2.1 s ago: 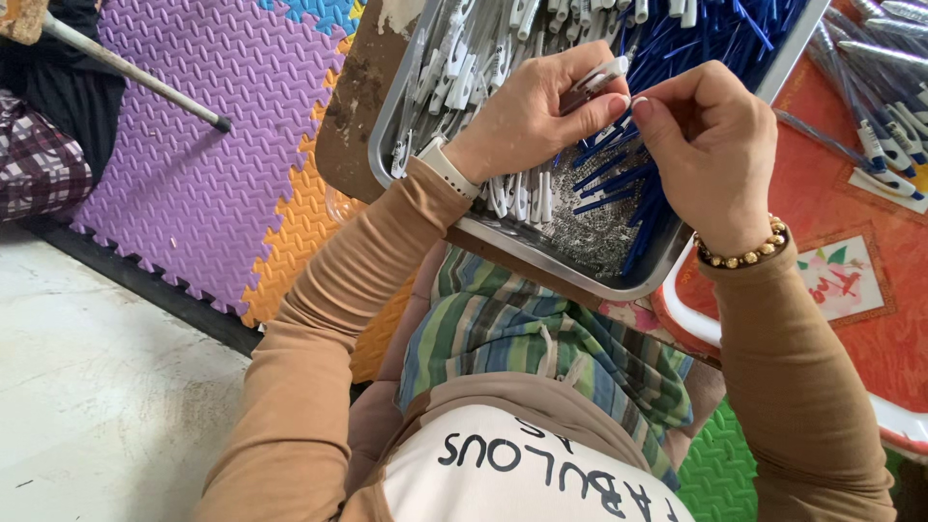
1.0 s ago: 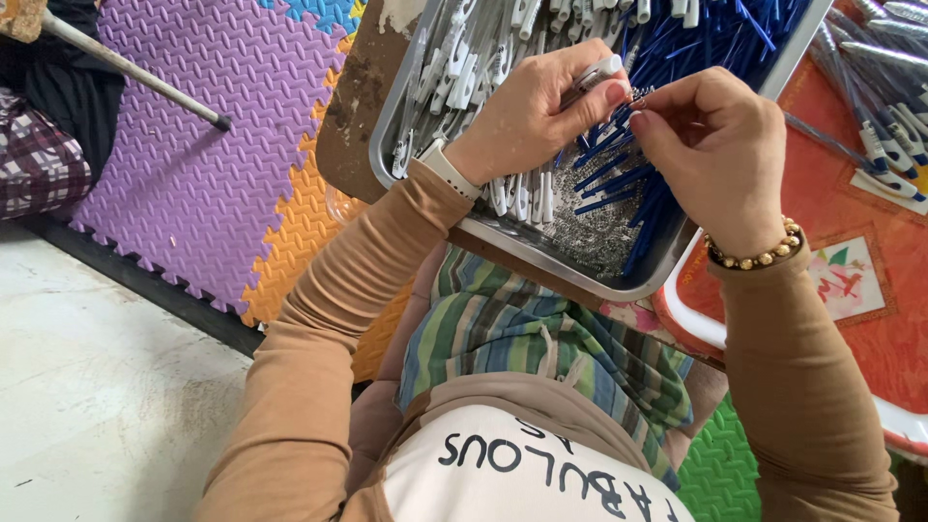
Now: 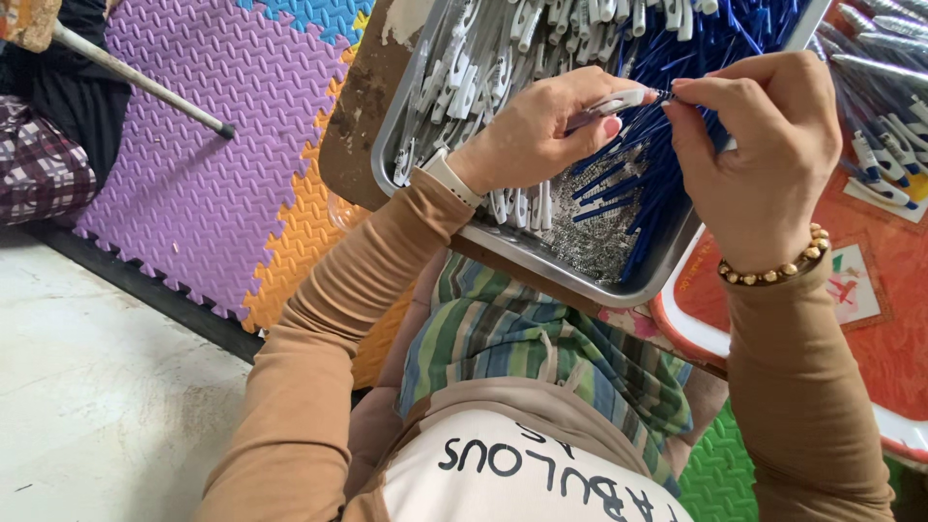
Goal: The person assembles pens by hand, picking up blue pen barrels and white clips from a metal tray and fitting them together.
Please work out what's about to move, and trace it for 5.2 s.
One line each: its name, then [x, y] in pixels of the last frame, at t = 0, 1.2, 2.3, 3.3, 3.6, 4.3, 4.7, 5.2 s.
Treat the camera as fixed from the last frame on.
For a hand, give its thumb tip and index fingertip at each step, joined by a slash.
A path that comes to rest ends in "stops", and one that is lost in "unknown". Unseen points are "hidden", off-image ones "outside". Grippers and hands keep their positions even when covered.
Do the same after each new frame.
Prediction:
clear pen barrel with white clip: [603, 107] [609, 100] [622, 64] [629, 80] [626, 74] [629, 86] stops
thin blue ink refill: hidden hidden [780, 42] [688, 71] hidden hidden hidden hidden
blue pen plunger: hidden hidden hidden hidden hidden [757, 76] [735, 74] [713, 73]
left hand: [620, 120]/[651, 95] [629, 122]/[663, 76] [608, 87]/[636, 46] [615, 98]/[647, 60] [613, 91]/[643, 53] [618, 102]/[648, 66] [619, 112]/[653, 72] [616, 109]/[645, 71]
right hand: [672, 84]/[684, 86] [714, 62]/[701, 50] [849, 32]/[813, 33] [707, 57]/[702, 53] [675, 113]/[681, 114] [722, 81]/[752, 84] [718, 70]/[749, 75] [724, 63]/[730, 45]

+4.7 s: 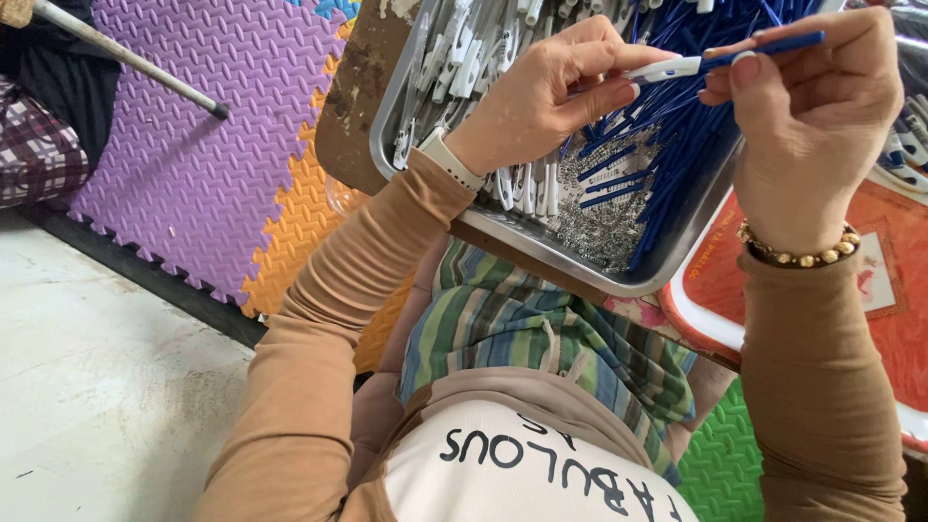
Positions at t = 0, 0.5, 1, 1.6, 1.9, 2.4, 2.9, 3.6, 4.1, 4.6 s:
blue pen plunger: [761, 49] [738, 48] [705, 60] [688, 63] [686, 63] [682, 60] [689, 54] [703, 55] hidden hidden
left hand: [633, 91]/[671, 48] [630, 89]/[663, 46] [629, 93]/[664, 53] [630, 93]/[660, 53] [630, 90]/[660, 52] [628, 88]/[657, 49] [632, 90]/[663, 54] [628, 92]/[647, 84] [623, 75]/[654, 47] [627, 69]/[645, 61]
right hand: [742, 45]/[776, 51] [751, 37]/[758, 17] [725, 43]/[728, 17] [697, 54]/[703, 34] [708, 49]/[702, 25] [697, 54]/[702, 51] [694, 51]/[693, 55] [702, 56]/[705, 42] unknown

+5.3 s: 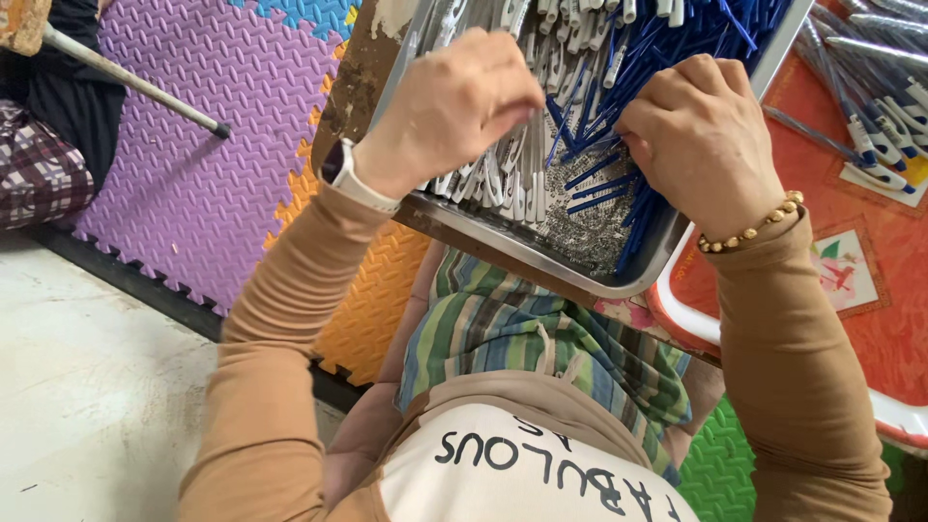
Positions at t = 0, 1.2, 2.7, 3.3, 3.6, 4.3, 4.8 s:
clear pen barrel with white clip: hidden [612, 52] [617, 88] [619, 90] [620, 90] [619, 80] [608, 58]
left hand: [533, 105]/[528, 104] [602, 72]/[597, 56] [603, 94]/[636, 68] [607, 99]/[638, 72] [606, 102]/[636, 76] [605, 95]/[630, 65] [597, 75]/[617, 48]
right hand: [626, 122]/[632, 133] [581, 162]/[582, 159] [699, 56]/[709, 59] [699, 48]/[713, 53] [700, 48]/[713, 51] [714, 50]/[711, 40] [655, 105]/[656, 108]

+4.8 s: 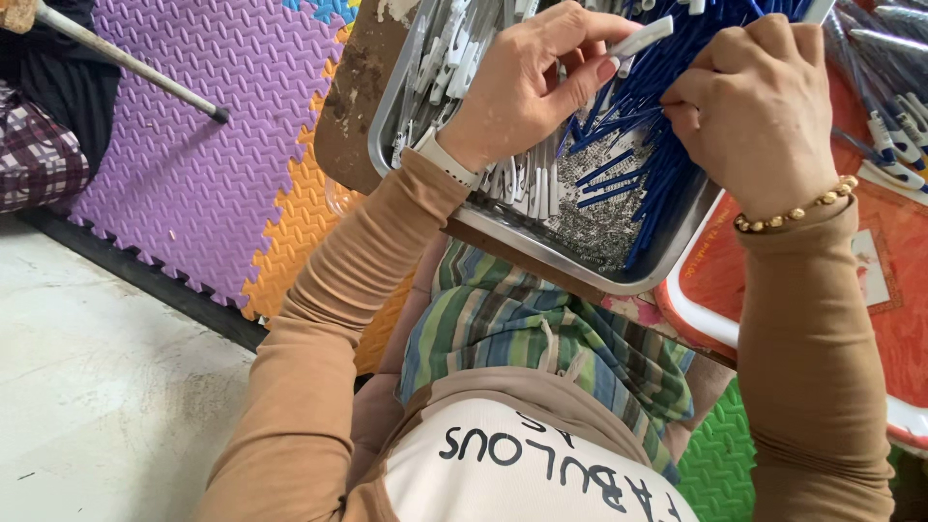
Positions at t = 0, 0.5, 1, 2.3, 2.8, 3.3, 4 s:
clear pen barrel with white clip: [626, 46] [627, 49] [627, 57] [627, 49] [627, 47] [630, 61] [635, 78]
thin blue ink refill: hidden [752, 23] [711, 39] hidden hidden hidden hidden
blue pen plunger: hidden hidden hidden hidden [645, 152] [720, 60] [746, 40]
left hand: [614, 64]/[637, 36] [612, 63]/[633, 39] [612, 72]/[638, 45] [613, 65]/[634, 41] [611, 64]/[634, 40] [617, 74]/[643, 50] [621, 88]/[648, 66]
right hand: [669, 97]/[670, 101] [832, 14]/[807, 17] [794, 17]/[776, 23] [601, 173]/[602, 164] [624, 145]/[621, 131] [724, 60]/[755, 14] [750, 35]/[796, 11]

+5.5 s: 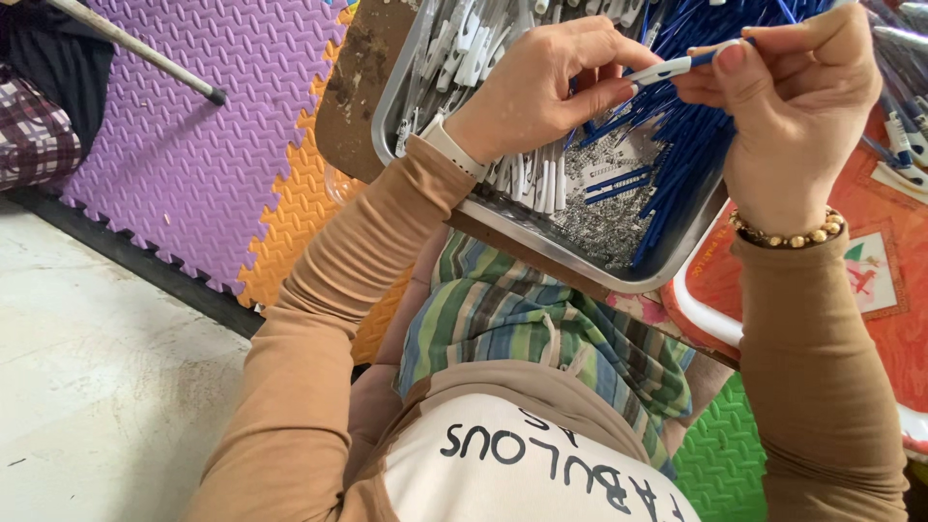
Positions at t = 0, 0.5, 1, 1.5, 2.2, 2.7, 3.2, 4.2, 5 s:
clear pen barrel with white clip: [644, 77] [649, 74] [645, 74] [663, 70] [659, 78] [653, 78] [652, 80] [649, 81] [661, 73]
left hand: [635, 86]/[662, 68] [637, 87]/[665, 67] [636, 89]/[658, 65] [633, 98]/[681, 49] [629, 109]/[677, 61] [634, 108]/[676, 57] [636, 107]/[672, 59] [633, 107]/[671, 58] [638, 104]/[679, 53]
right hand: [726, 39]/[761, 48] [710, 40]/[742, 49] [690, 52]/[694, 57] [741, 31]/[739, 40] [731, 37]/[728, 43] [713, 42]/[715, 47] [698, 52]/[701, 56] [715, 37]/[713, 61] [739, 28]/[731, 48]

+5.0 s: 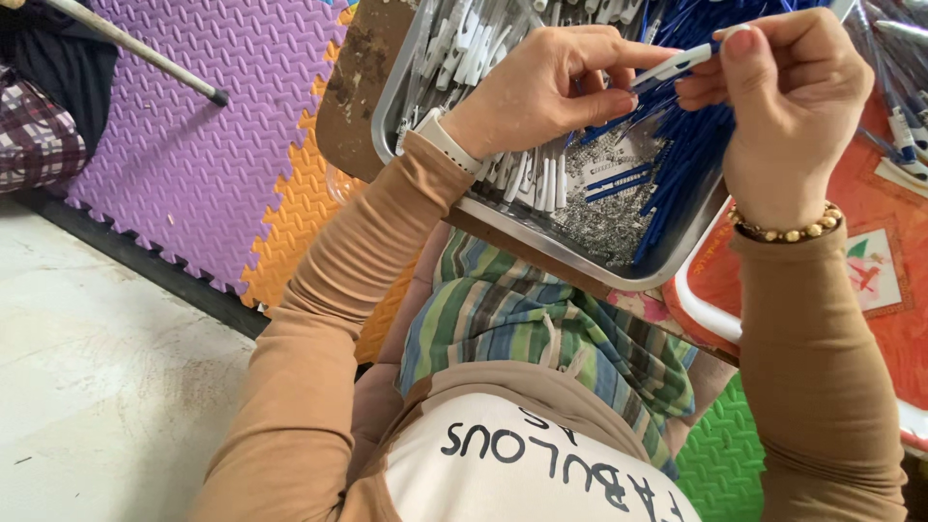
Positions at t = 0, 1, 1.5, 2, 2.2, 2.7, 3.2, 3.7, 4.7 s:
clear pen barrel with white clip: [660, 71] [688, 62] hidden hidden hidden hidden hidden hidden hidden
left hand: [638, 103]/[678, 51] [642, 85]/[667, 71] [634, 61]/[656, 50] [636, 42]/[651, 47] [631, 44]/[649, 44] [557, 171]/[566, 164] [568, 171]/[569, 177] [564, 177]/[575, 179] [640, 52]/[672, 20]
right hand: [738, 26]/[731, 46] [781, 21]/[781, 30] unknown

